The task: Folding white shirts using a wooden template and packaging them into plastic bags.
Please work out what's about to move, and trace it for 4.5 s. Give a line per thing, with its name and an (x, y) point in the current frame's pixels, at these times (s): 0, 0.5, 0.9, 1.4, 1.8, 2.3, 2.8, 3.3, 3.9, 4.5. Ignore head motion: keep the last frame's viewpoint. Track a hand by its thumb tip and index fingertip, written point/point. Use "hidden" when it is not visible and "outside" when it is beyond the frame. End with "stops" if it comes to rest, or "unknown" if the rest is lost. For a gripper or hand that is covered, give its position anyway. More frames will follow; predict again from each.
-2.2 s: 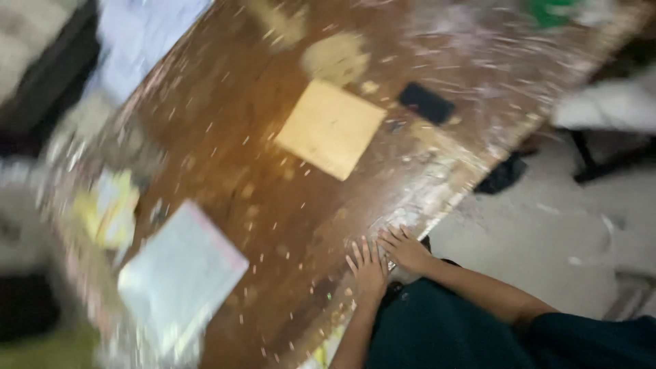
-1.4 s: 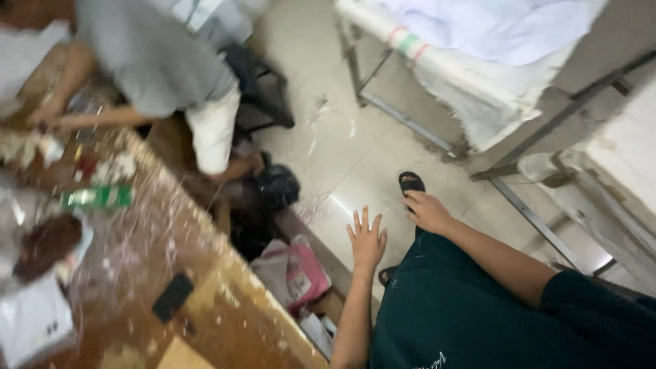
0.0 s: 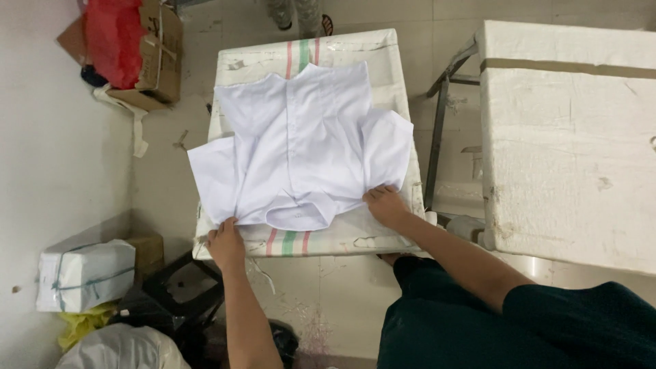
white shirt: (300, 149) (263, 285) outside outside outside outside outside outside outside outside
left hand: (233, 229)/(235, 223) outside outside outside outside outside outside outside outside outside
right hand: (370, 202)/(367, 200) (342, 317)/(347, 301) outside outside outside outside outside outside outside outside

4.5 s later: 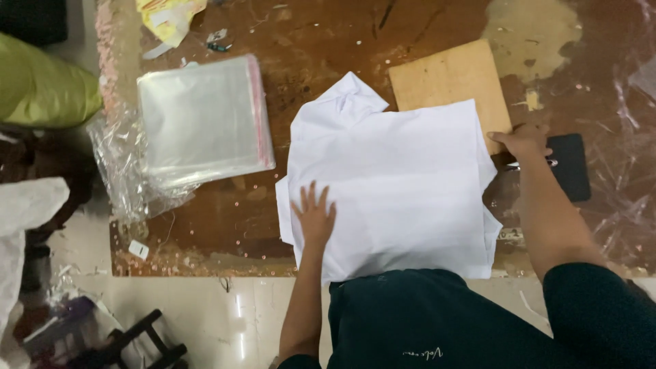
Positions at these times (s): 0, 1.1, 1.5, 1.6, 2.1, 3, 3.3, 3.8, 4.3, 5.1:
white shirt: (390, 184) (390, 184) (390, 184) (390, 184) (390, 184) (393, 205) (389, 210) (391, 194) (394, 189) (390, 176)
square wooden board: (451, 82) (335, 225) (320, 215) (315, 219) (322, 206) (274, 199) stops
left hand: (334, 203)/(327, 187) (289, 255)/(279, 246) (283, 242)/(272, 236) (284, 241)/(274, 234) (281, 244)/(268, 235) (326, 296)/(318, 282) (314, 292)/(318, 296) (309, 250)/(309, 239) (342, 265)/(344, 247) (324, 206)/(322, 197)
right hand: (488, 131)/(516, 137) (372, 172)/(372, 169) (359, 192)/(361, 173) (333, 228)/(335, 208) (328, 280)/(333, 265) (443, 279)/(420, 268) (456, 274)/(463, 270) (403, 258)/(410, 247) (453, 245)/(468, 226) (442, 150)/(449, 137)

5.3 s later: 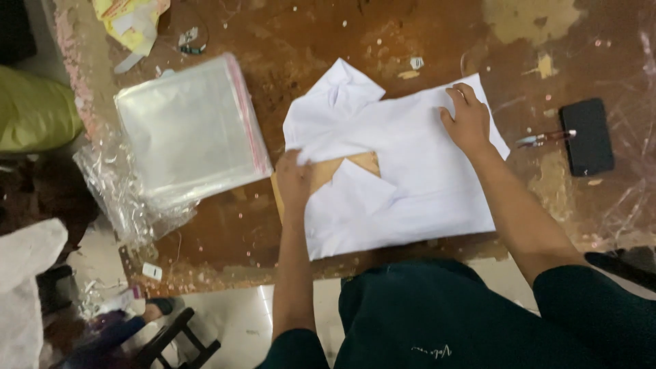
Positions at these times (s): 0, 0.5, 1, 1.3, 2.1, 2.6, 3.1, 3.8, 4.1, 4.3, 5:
white shirt: (395, 164) (401, 165) (399, 197) (400, 199) (397, 196) (389, 205) (392, 203) (381, 196) (381, 192) (372, 203) (324, 210)
square wooden board: (323, 172) (323, 172) (323, 172) (323, 172) (323, 172) (323, 172) (323, 172) (323, 172) (323, 172) (323, 172) (280, 211)
left hand: (308, 160)/(301, 150) (306, 109)/(304, 107) (316, 226)/(316, 222) (313, 229)/(313, 224) (337, 195)/(328, 178) (329, 194)/(320, 177) (333, 193)/(325, 175) (476, 255)/(472, 233) (473, 251)/(478, 234) (433, 260)/(438, 238) (302, 260)/(303, 257)
right hand: (443, 110)/(449, 93) (449, 113)/(452, 104) (477, 179)/(476, 176) (484, 183)/(481, 179) (437, 172)/(456, 146) (429, 183)/(450, 160) (436, 182)/(453, 158) (473, 168)/(479, 147) (475, 153)/(478, 143) (424, 157)/(417, 151) (292, 171)/(282, 158)

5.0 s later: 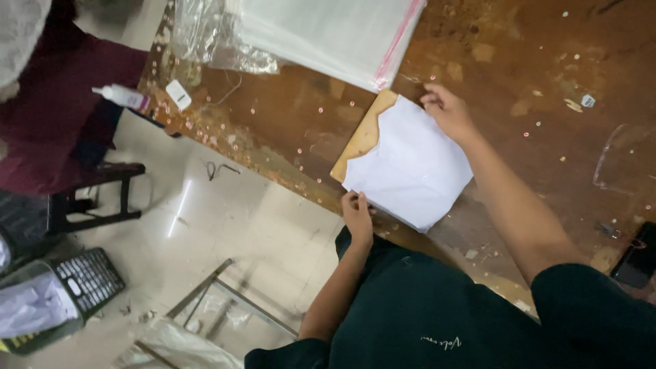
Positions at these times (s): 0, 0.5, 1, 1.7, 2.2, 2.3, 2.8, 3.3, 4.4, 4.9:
white shirt: (408, 164) (439, 162) (475, 167) (474, 163) (491, 169) (492, 167) (483, 165) (492, 163) (467, 189) (489, 186)
square wooden board: (364, 135) (422, 113) (469, 230) (448, 223) (463, 226) (458, 226) (476, 248) (516, 284) (611, 120) (611, 120)
left hand: (359, 193)/(356, 191) (379, 159)/(360, 155) (403, 219)/(412, 215) (428, 189)/(414, 183) (449, 161)/(453, 146) (471, 156)/(482, 141) (492, 143)/(503, 124) (496, 195)/(503, 182) (441, 217)/(416, 202) (464, 210)/(461, 181)
right hand: (426, 107)/(425, 88) (480, 133)/(486, 128) (524, 213)/(525, 198) (515, 200)/(519, 196) (477, 244)/(469, 239) (467, 236)/(459, 229) (472, 273)/(465, 270) (530, 331)/(524, 331) (494, 215)/(496, 215) (491, 209)/(479, 202)

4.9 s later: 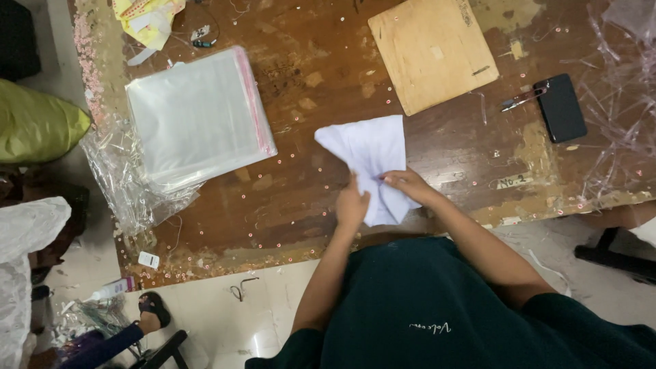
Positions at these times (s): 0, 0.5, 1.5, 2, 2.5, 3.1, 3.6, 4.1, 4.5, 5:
white shirt: (371, 164) (371, 171) (360, 155) (432, 175) (453, 185) (403, 202) (383, 159) (374, 147) (387, 164) (383, 167)
clear plastic bag: (201, 118) (201, 118) (195, 115) (335, 165) (337, 157) (344, 140) (379, 152) (382, 163) (387, 169) (386, 169)
left hand: (368, 193)/(353, 174) (319, 164)/(319, 163) (255, 150)/(257, 159) (373, 215)/(367, 212) (397, 192)/(391, 170) (372, 160)/(390, 154) (437, 219)/(451, 206) (446, 241)/(460, 216) (361, 194)/(343, 182) (362, 194)/(347, 187)
right hand: (383, 179)/(379, 178) (372, 176)/(380, 178) (363, 158)/(370, 163) (433, 185)/(437, 183) (452, 202)/(459, 198) (422, 217)/(419, 210) (402, 194)/(405, 191) (379, 171)/(388, 161) (379, 209)/(378, 188) (412, 197)/(419, 178)

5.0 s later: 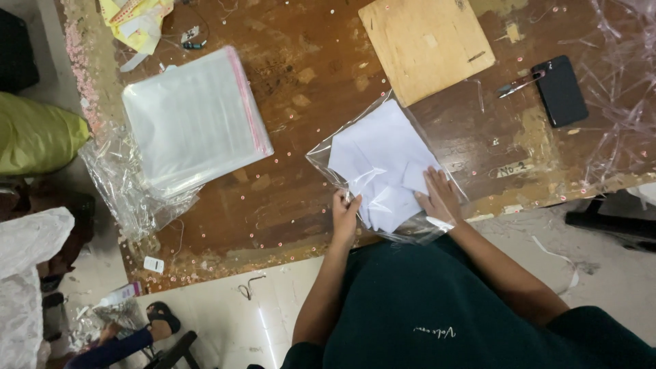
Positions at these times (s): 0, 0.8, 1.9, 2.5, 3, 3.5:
white shirt: (381, 166) (364, 155) (374, 150) (388, 154) (375, 139) (377, 132)
clear plastic bag: (384, 167) (370, 156) (379, 151) (392, 157) (386, 151) (383, 145)
left hand: (361, 195)/(346, 188) (409, 205)/(416, 179) (427, 198)/(437, 187) (420, 231)/(421, 200) (404, 222)/(398, 195) (360, 192)/(335, 182)
right hand: (412, 195)/(418, 175) (412, 195)/(411, 182) (358, 131)/(376, 106) (406, 215)/(403, 189) (393, 198)/(388, 173) (417, 188)/(426, 163)

